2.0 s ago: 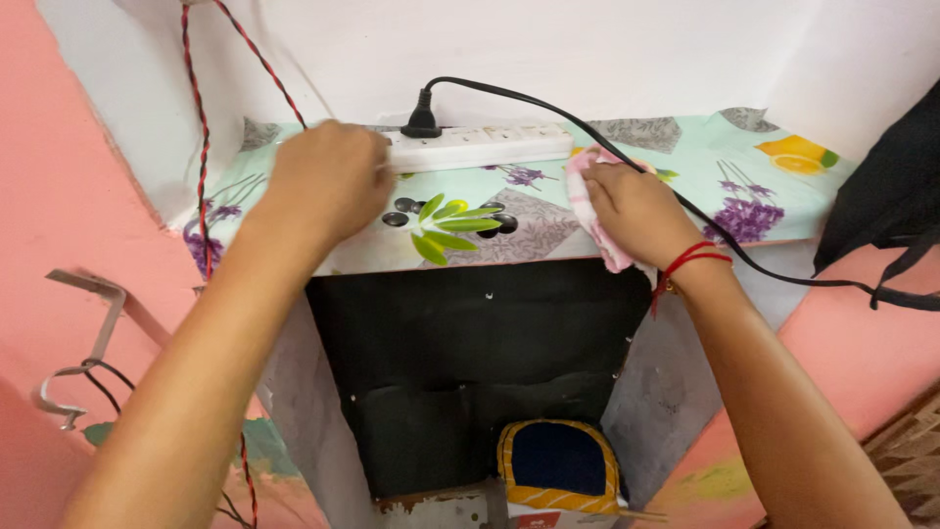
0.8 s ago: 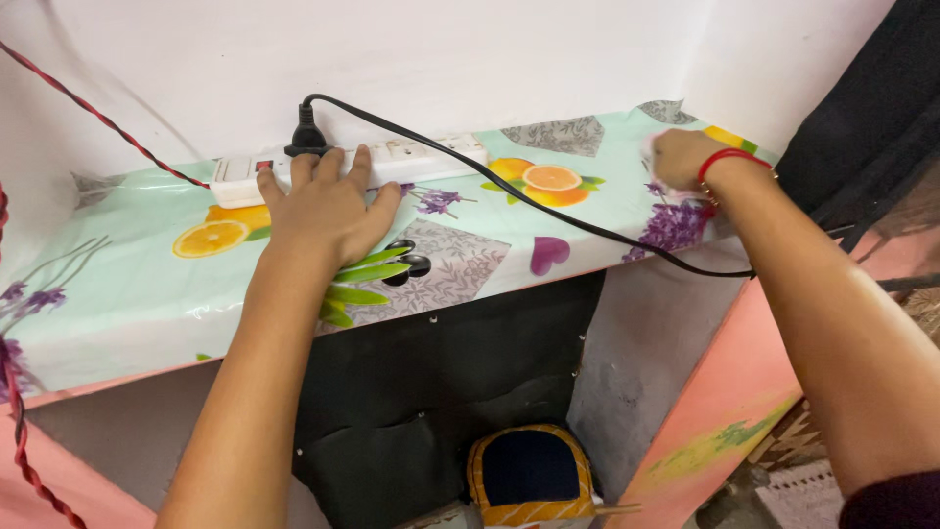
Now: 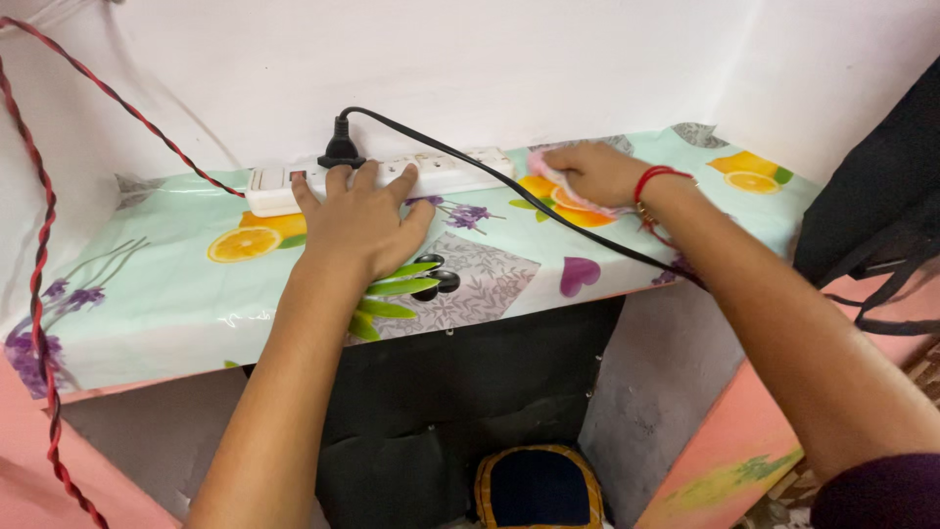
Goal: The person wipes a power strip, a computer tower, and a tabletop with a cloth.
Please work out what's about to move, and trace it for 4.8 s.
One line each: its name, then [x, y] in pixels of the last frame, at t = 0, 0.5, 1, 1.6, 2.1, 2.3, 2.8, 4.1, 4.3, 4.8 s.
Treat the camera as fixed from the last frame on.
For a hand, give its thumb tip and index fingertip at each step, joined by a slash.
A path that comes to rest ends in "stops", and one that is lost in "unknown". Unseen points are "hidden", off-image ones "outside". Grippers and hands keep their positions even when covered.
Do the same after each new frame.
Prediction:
pink and white cloth: [566, 182] [680, 143] [666, 125] outside outside outside outside hidden hidden hidden
left hand: [428, 205]/[411, 171] [424, 200]/[406, 169] [422, 190]/[401, 163] outside outside outside outside unknown
right hand: [571, 173]/[535, 168] [699, 166]/[690, 160] [691, 110]/[651, 67] outside outside outside outside unknown

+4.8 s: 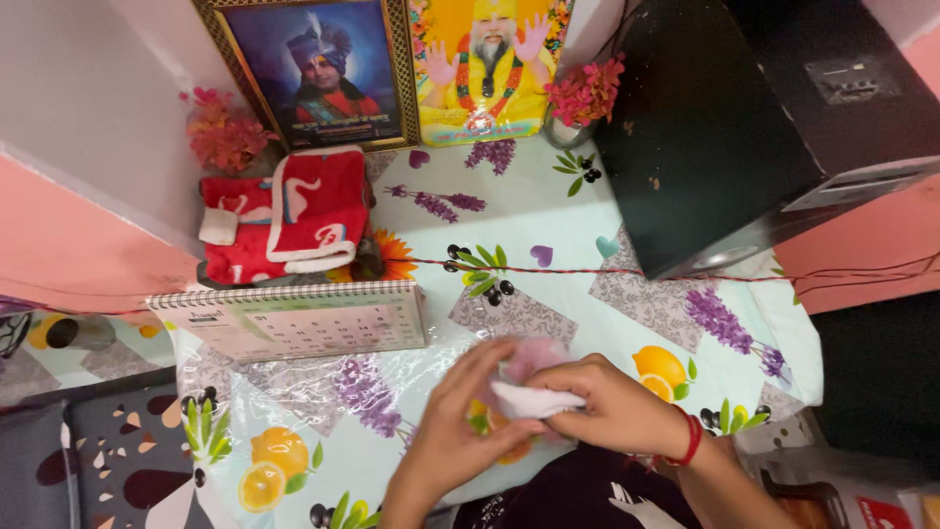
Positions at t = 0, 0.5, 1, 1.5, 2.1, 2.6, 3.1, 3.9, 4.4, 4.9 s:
pink and white cloth: [532, 386] [625, 378] [614, 469] [603, 465] [672, 453] [794, 518] [851, 455] [881, 226] [878, 226] [848, 219]
small black speaker: [759, 37] [759, 37] [759, 37] [759, 37] [759, 37] [759, 37] [759, 37] outside [591, 89] [526, 298]
left hand: [527, 422]/[505, 345] [534, 386]/[533, 368] [537, 518]/[536, 500] [544, 522]/[549, 497] [625, 457]/[632, 462] outside/[781, 429] [836, 393]/[808, 359] outside [614, 171]/[571, 58] [532, 342]/[477, 290]
right hand: [552, 417]/[525, 407] [717, 388]/[716, 376] [706, 525]/[698, 510] outside/[657, 497] [735, 485]/[729, 489] [796, 513]/[780, 478] [824, 466]/[823, 414] [862, 239]/[875, 202] [874, 227]/[867, 203] [850, 241]/[863, 194]

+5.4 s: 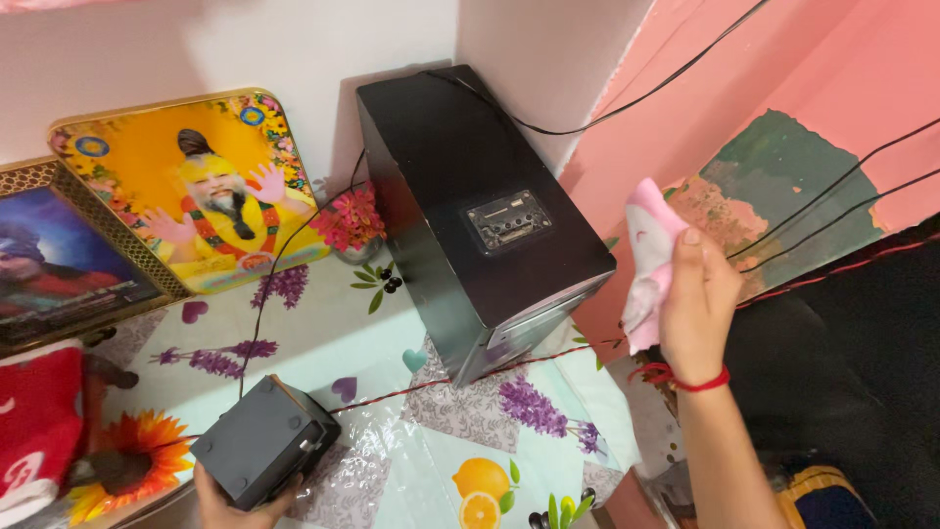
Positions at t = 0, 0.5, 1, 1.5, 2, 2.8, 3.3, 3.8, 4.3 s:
pink and white cloth: [649, 264] [578, 240] [575, 241] [570, 258] [592, 262] [535, 182] [649, 276] [571, 252] [550, 200]
left hand: [299, 477]/[228, 429] [299, 501]/[232, 453] [553, 334]/[447, 242] [551, 319]/[441, 244] [544, 319]/[436, 243] [550, 323]/[441, 242] [540, 328]/[432, 251] stops
right hand: [682, 235]/[652, 232] [553, 289]/[546, 245] [580, 279]/[577, 232] [572, 274]/[557, 236] [585, 281]/[596, 246] [542, 191]/[530, 163] [669, 271]/[650, 230] [593, 294]/[560, 247] [563, 219]/[537, 178]

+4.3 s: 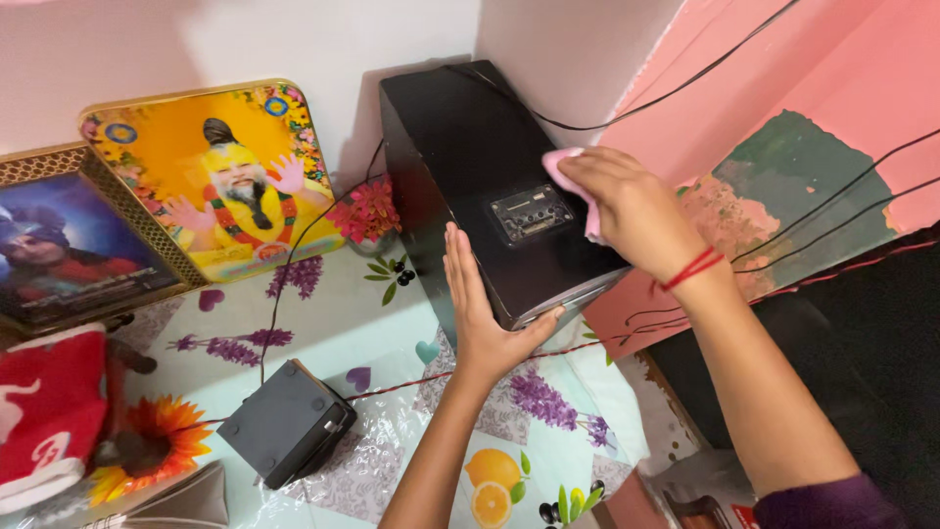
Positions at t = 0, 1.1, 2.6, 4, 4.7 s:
pink and white cloth: [573, 179] [598, 200] [483, 273] [362, 59] [483, 194]
left hand: [559, 310]/[458, 232] [564, 310]/[464, 230] [457, 327]/[481, 258] [360, 99]/[366, 24] [506, 254]/[511, 175]
right hand: [584, 199]/[560, 157] [620, 199]/[587, 169] [666, 316]/[591, 234] [613, 200]/[596, 199] [613, 199]/[597, 206]

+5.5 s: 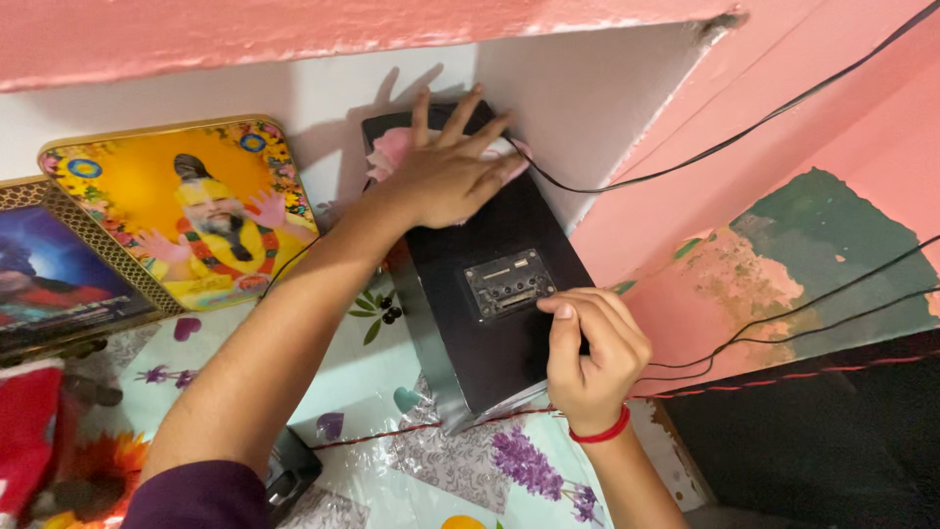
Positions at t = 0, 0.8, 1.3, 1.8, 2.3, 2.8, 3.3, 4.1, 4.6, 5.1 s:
pink and white cloth: [419, 151] [354, 161] [400, 226] [466, 247] [487, 244] [496, 208] [446, 126] [421, 250] [450, 251] [500, 208]
left hand: [503, 177]/[523, 162] [371, 123]/[381, 120] [392, 250]/[405, 218] [475, 288]/[494, 262] [479, 272]/[522, 252] [502, 245]/[543, 218] [453, 140]/[475, 112] [388, 275]/[430, 230] [464, 304]/[494, 249] [511, 246]/[549, 223]
right hand: [567, 300]/[551, 302] [574, 305]/[557, 312] [586, 309]/[569, 316] [585, 309]/[568, 316] [572, 312]/[558, 317] [571, 314]/[556, 316] [579, 319]/[562, 324] [593, 321]/[577, 326] [593, 310]/[578, 318] [585, 311]/[569, 317]

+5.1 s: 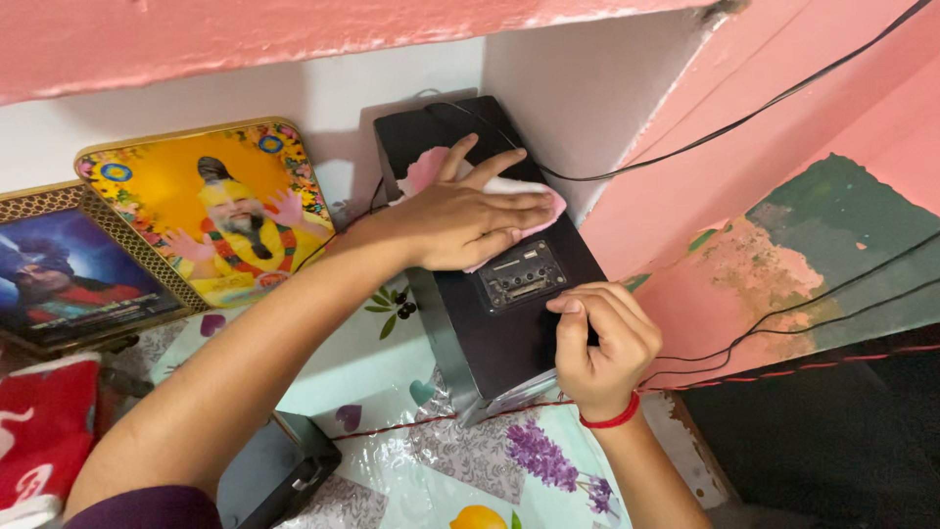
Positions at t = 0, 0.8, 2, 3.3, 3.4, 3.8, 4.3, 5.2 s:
pink and white cloth: [499, 201] [420, 119] [476, 348] [473, 360] [487, 394] outside [640, 293] [620, 331]
left hand: [509, 238]/[547, 216] [437, 135]/[456, 107] [474, 389]/[504, 341] [470, 393]/[497, 349] [479, 435]/[513, 389] outside/[514, 528] [571, 456]/[434, 338] [570, 382]/[438, 291]
right hand: [576, 298]/[561, 304] [576, 288]/[562, 297] [583, 301]/[567, 311] [591, 308]/[572, 316] [593, 313]/[574, 320] outside/[607, 470] [659, 324]/[636, 281] [586, 364]/[566, 309]

